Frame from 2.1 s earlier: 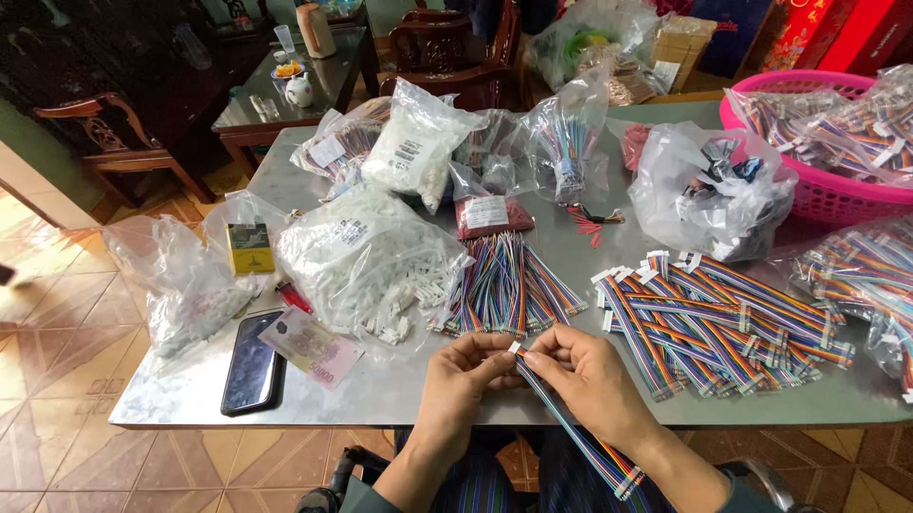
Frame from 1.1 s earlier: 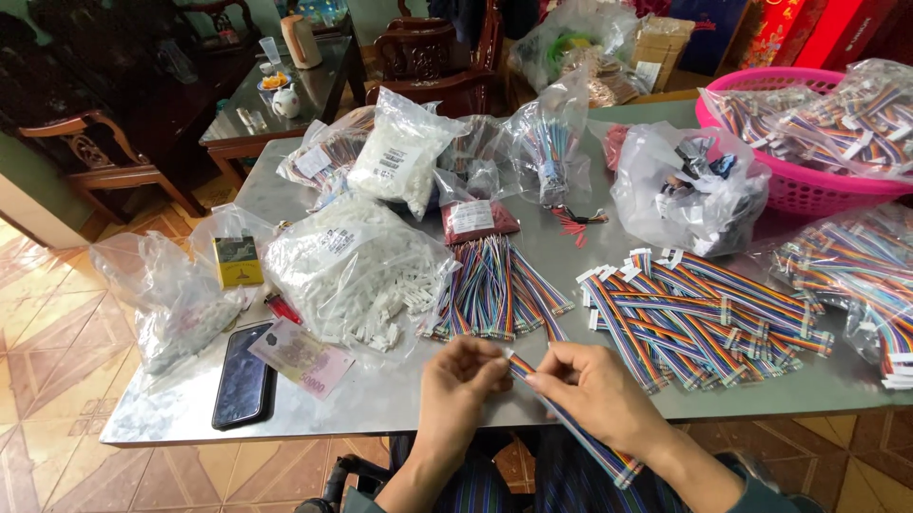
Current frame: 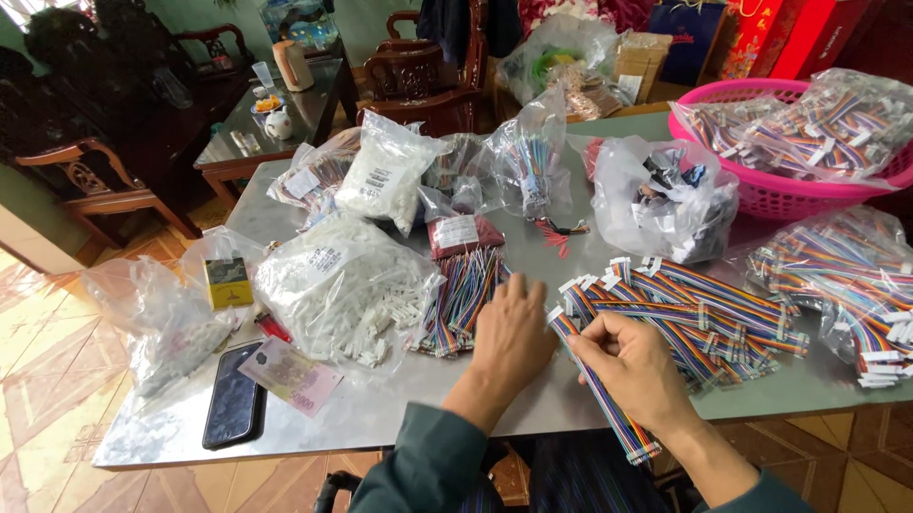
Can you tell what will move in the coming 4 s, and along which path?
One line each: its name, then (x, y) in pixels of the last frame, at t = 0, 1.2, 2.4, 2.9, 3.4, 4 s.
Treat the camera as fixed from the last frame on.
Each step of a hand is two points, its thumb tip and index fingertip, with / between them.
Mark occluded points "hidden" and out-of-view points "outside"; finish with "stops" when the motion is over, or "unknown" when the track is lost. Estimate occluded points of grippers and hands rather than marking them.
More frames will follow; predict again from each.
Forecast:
rainbow ribbon cable: (602, 388) (601, 346) stops
rainbow ribbon cable: hidden (368, 274) (497, 329) (513, 340) (515, 354) (530, 388)
left hand: (547, 329)/(537, 304) (390, 309)/(369, 282) (493, 379)/(490, 393) (505, 394)/(505, 407) (508, 408)/(498, 421) (529, 445)/(521, 456)
right hand: (571, 342)/(584, 362) (590, 305)/(589, 303) (496, 374)/(499, 385) (491, 380)/(493, 382) (491, 379)/(494, 382) (513, 344)/(519, 348)

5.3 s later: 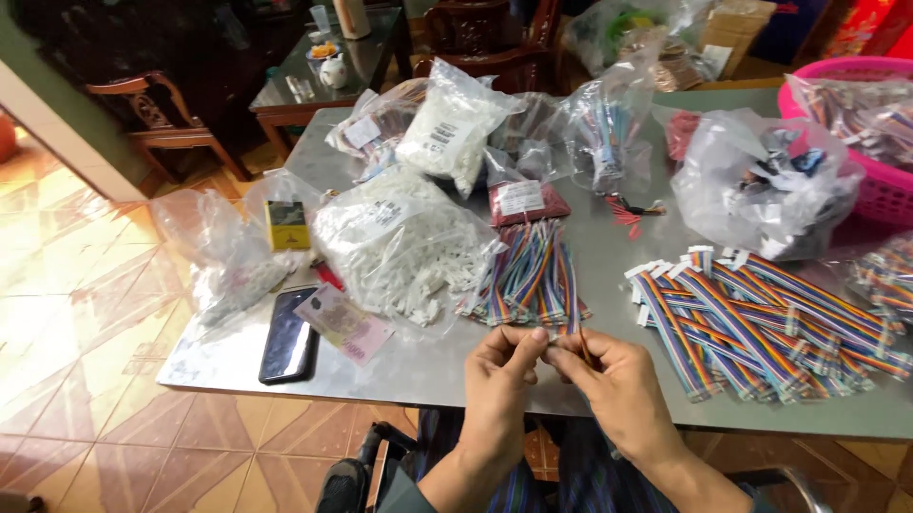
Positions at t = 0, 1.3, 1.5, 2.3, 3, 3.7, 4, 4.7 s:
rainbow ribbon cable: (583, 373) (600, 339) (603, 339) (593, 341) (609, 378) (593, 359) stops
small white plastic connector: hidden (521, 322) (528, 320) (543, 323) (553, 337) stops
left hand: (544, 332)/(541, 347) (527, 328)/(527, 316) (529, 323)/(533, 319) (539, 323)/(548, 314) (546, 341)/(556, 320) (545, 342)/(554, 325) stops
right hand: (549, 352)/(543, 359) (565, 336)/(581, 356) (568, 335)/(582, 354) (564, 343)/(574, 360) (568, 348)/(570, 362) (563, 343)/(561, 359) stops

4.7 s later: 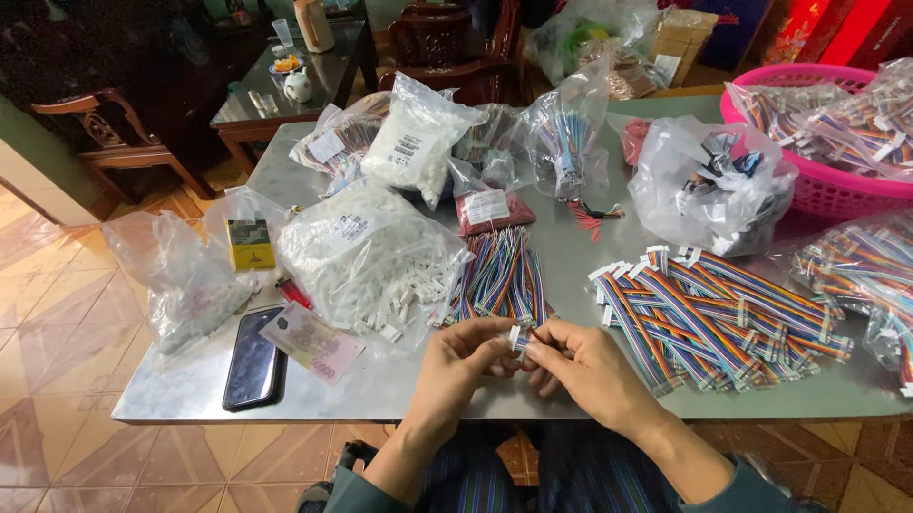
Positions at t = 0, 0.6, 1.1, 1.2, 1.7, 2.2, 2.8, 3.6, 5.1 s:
rainbow ribbon cable: (556, 356) (553, 370) (563, 387) (563, 388) (565, 371) (528, 339) (559, 382) (564, 419) (577, 410)
small white plastic connector: (515, 338) (518, 332) (519, 333) (519, 335) (559, 283) (508, 256) (522, 309) (510, 348) hidden
left hand: (508, 339)/(517, 328) (513, 336)/(512, 360) (510, 330)/(502, 357) (512, 331)/(503, 359) (578, 422)/(565, 423) (547, 395)/(533, 411) (551, 399)/(523, 386) (517, 343)/(513, 354) (506, 360)/(510, 349)
right hand: (527, 348)/(527, 366) (524, 348)/(532, 370) (520, 357)/(534, 373) (522, 354)/(536, 375) (557, 301)/(542, 311) (530, 367)/(533, 379) (543, 329)/(545, 338) (519, 362)/(524, 374) (536, 338)/(532, 352)

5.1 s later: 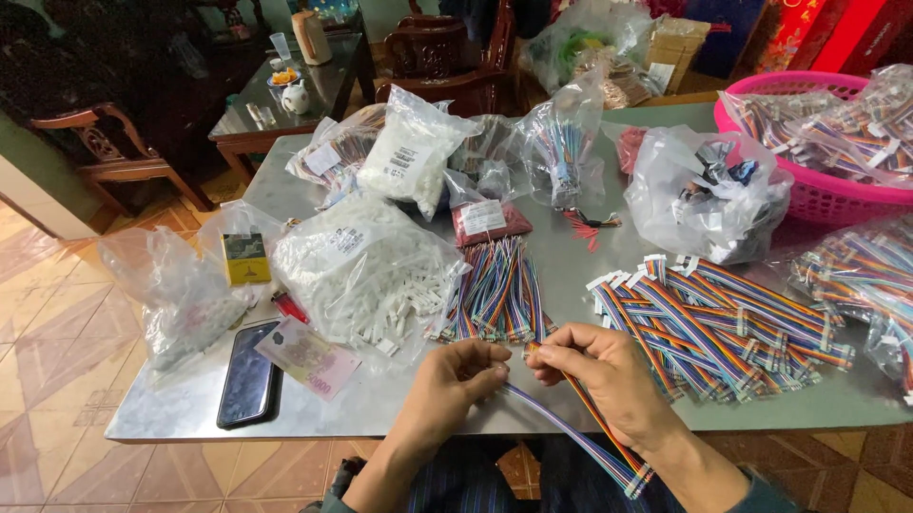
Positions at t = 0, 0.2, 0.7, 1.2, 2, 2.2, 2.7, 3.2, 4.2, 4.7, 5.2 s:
rainbow ribbon cable: (579, 423) (580, 421) (573, 433) (576, 437) (572, 444) (575, 435) (573, 428) (573, 430) (574, 431) (641, 350) (641, 344)
small white plastic connector: hidden hidden (510, 353) (515, 354) (517, 353) (519, 352) (515, 353) (519, 354) (515, 350) (598, 290) (592, 294)
left hand: (506, 372)/(511, 360) (505, 367)/(506, 362) (502, 356)/(507, 346) (507, 357)/(510, 348) (517, 358)/(516, 350) (516, 358)/(513, 350) (513, 355)/(511, 346) (515, 360)/(513, 350) (515, 362)/(507, 344) (494, 322)/(482, 294) (468, 288)/(474, 283)
right hand: (536, 350)/(532, 364) (541, 346)/(533, 359) (531, 364)/(530, 378) (533, 362)/(537, 381) (536, 362)/(538, 383) (534, 359)/(531, 377) (526, 362)/(533, 375) (529, 362)/(531, 379) (527, 363)/(537, 382) (603, 321)/(606, 301) (568, 344)/(567, 340)

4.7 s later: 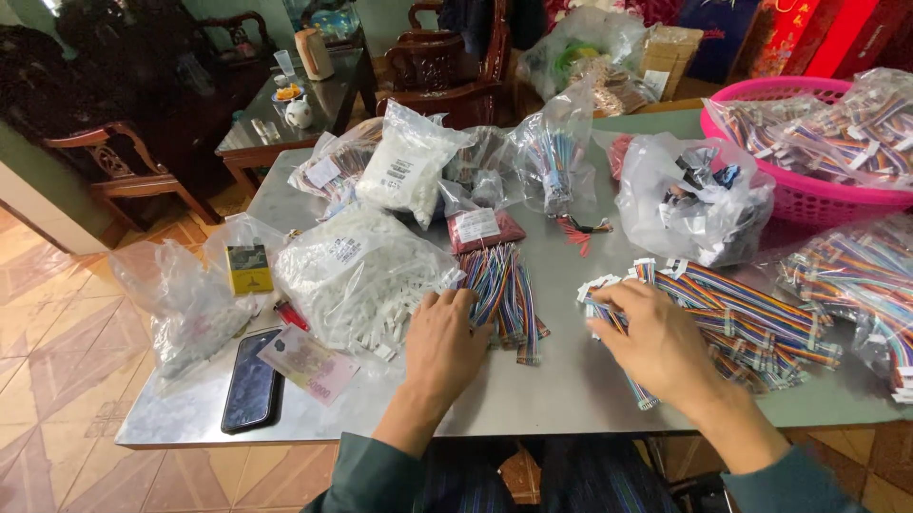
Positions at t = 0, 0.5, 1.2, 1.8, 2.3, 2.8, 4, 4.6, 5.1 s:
rainbow ribbon cable: (525, 313) (525, 313) (554, 252) (598, 189) (508, 315) (517, 331) (541, 349) (541, 394) (541, 416)
left hand: (487, 327)/(475, 300) (460, 295)/(466, 289) (504, 343)/(507, 324) (501, 348)/(515, 317) (515, 374)/(517, 388) (519, 383)/(514, 396) (526, 399)/(525, 412) (545, 448)/(530, 460) (516, 366)/(507, 357)
right hand: (591, 324)/(594, 304) (558, 347)/(558, 343) (560, 286)/(562, 263) (616, 232)/(626, 235) (512, 399)/(524, 389) (514, 380)/(514, 385) (513, 383)/(519, 391) (517, 357)/(525, 366) (511, 371)/(524, 387)

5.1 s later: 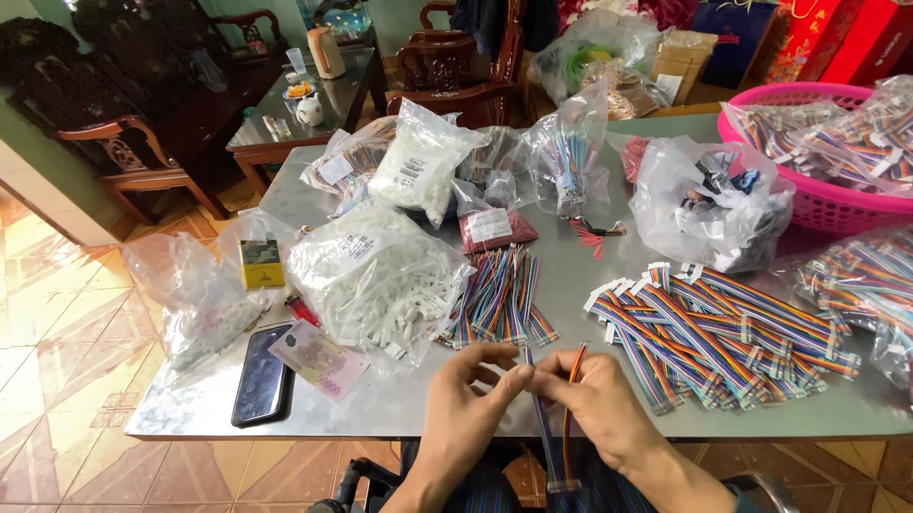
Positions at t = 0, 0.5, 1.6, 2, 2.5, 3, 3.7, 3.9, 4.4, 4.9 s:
rainbow ribbon cable: (553, 420) (551, 424) (553, 429) (568, 418) (555, 391) (576, 394) (566, 378) (565, 376) (567, 375) (565, 389)
small white plastic connector: hidden hidden hidden hidden hidden hidden hidden (499, 353) (509, 355) (517, 360)
left hand: (530, 369)/(520, 360) (526, 364)/(518, 375) (518, 358)/(513, 369) (515, 357)/(506, 368) (508, 354)/(503, 367) (411, 330)/(398, 329) (496, 365)/(498, 365) (506, 357)/(500, 358) (503, 364)/(509, 360) (515, 352)/(514, 357)
right hand: (524, 374)/(537, 390) (519, 379)/(529, 400) (514, 382)/(530, 399) (521, 380)/(543, 395) (519, 373)/(518, 381) (534, 359)/(543, 377) (531, 359)/(539, 377) (530, 359)/(532, 376) (527, 358)/(530, 371) (523, 365)/(522, 374)

